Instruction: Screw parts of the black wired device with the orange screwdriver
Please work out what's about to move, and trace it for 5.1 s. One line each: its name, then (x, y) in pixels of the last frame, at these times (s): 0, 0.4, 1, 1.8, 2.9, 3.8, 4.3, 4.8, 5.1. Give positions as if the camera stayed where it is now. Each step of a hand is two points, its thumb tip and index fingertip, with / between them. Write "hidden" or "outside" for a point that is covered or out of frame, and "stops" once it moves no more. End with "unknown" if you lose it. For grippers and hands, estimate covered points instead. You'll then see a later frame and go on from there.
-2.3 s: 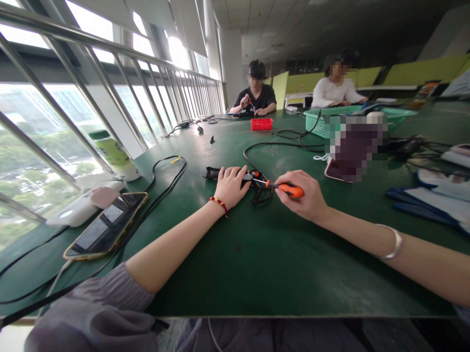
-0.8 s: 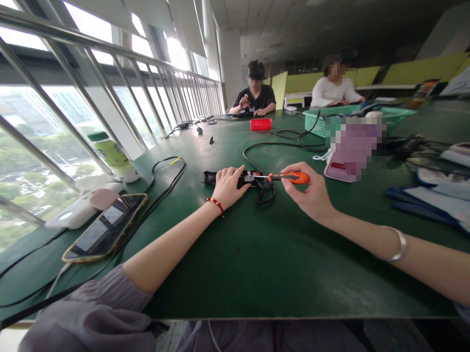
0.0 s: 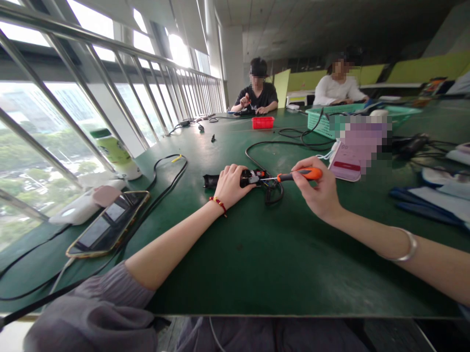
right hand: (295, 174)/(295, 175) (301, 178)/(298, 171) (297, 185)/(295, 171) (292, 188)/(293, 177) (294, 186)/(296, 170) (297, 181)/(297, 163) (293, 185)/(293, 171) (295, 185)/(291, 171) (302, 177)/(296, 169)

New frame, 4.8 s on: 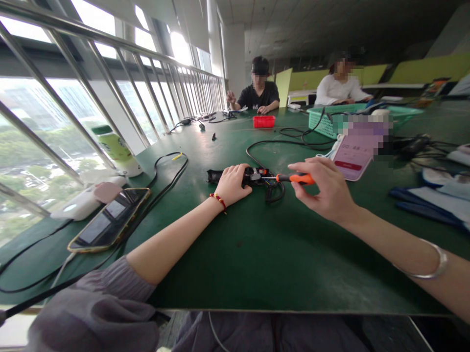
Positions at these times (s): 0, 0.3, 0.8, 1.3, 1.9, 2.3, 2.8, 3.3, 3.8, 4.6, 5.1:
orange screwdriver: (291, 178) (293, 175) (292, 177) (290, 178) (291, 185) (291, 186) (289, 183) (288, 180) (288, 182) (290, 182) (290, 189)
right hand: (295, 183)/(291, 168) (302, 175)/(296, 167) (299, 180)/(297, 168) (297, 184)/(297, 166) (293, 187)/(292, 180) (292, 189)/(291, 178) (292, 189)/(291, 174) (293, 187)/(293, 171) (292, 189)/(292, 175) (294, 190)/(293, 176) (289, 195)/(288, 185)

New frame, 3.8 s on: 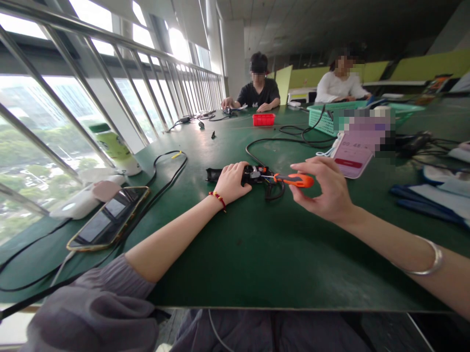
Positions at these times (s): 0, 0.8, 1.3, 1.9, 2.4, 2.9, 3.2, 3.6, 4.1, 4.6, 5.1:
right hand: (292, 186)/(291, 172) (294, 187)/(293, 173) (289, 192)/(288, 182) (291, 190)/(287, 179) (292, 188)/(288, 173) (289, 190)/(288, 177) (293, 187)/(291, 174) stops

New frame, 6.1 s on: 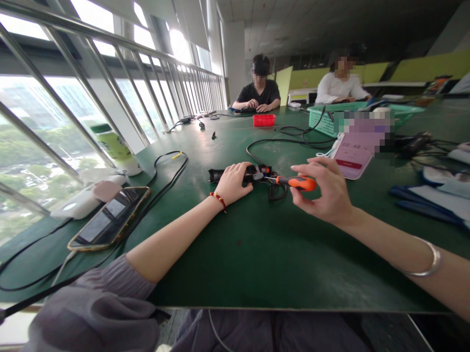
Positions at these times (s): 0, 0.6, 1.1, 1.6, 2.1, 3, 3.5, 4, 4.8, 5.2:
right hand: (293, 187)/(292, 172) (291, 188)/(291, 175) (293, 187)/(293, 171) (292, 189)/(290, 176) (292, 188)/(291, 176) (293, 187)/(292, 172) (291, 189)/(290, 176) (289, 191)/(288, 181) (288, 192)/(287, 176) (290, 191)/(289, 173)

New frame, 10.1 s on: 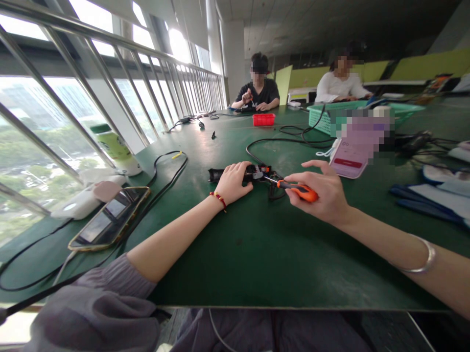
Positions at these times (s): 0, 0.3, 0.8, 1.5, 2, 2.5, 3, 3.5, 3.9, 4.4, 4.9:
orange screwdriver: (291, 187) (290, 185) (291, 187) (288, 183) (289, 187) (290, 188) (290, 187) (288, 192) (279, 202) (275, 205) (275, 204)
black wired device: (239, 175) (240, 175) (239, 175) (239, 175) (239, 175) (239, 175) (239, 175) (237, 175) (232, 181) (201, 178) (164, 167)
left hand: (250, 183)/(252, 167) (250, 183)/(252, 167) (250, 183)/(252, 167) (250, 183)/(252, 166) (250, 182)/(252, 167) (250, 180)/(252, 166) (250, 181)/(252, 167) (250, 180)/(250, 168) (249, 185)/(240, 178) (215, 179)/(206, 181) (176, 167)/(168, 157)
right hand: (288, 191)/(287, 181) (290, 190)/(288, 175) (288, 191)/(289, 178) (288, 191)/(288, 179) (287, 192)/(286, 181) (287, 192)/(286, 183) (289, 191)/(286, 182) (284, 201)/(283, 194) (278, 217)/(273, 210) (278, 219)/(271, 212) (277, 219)/(270, 212)

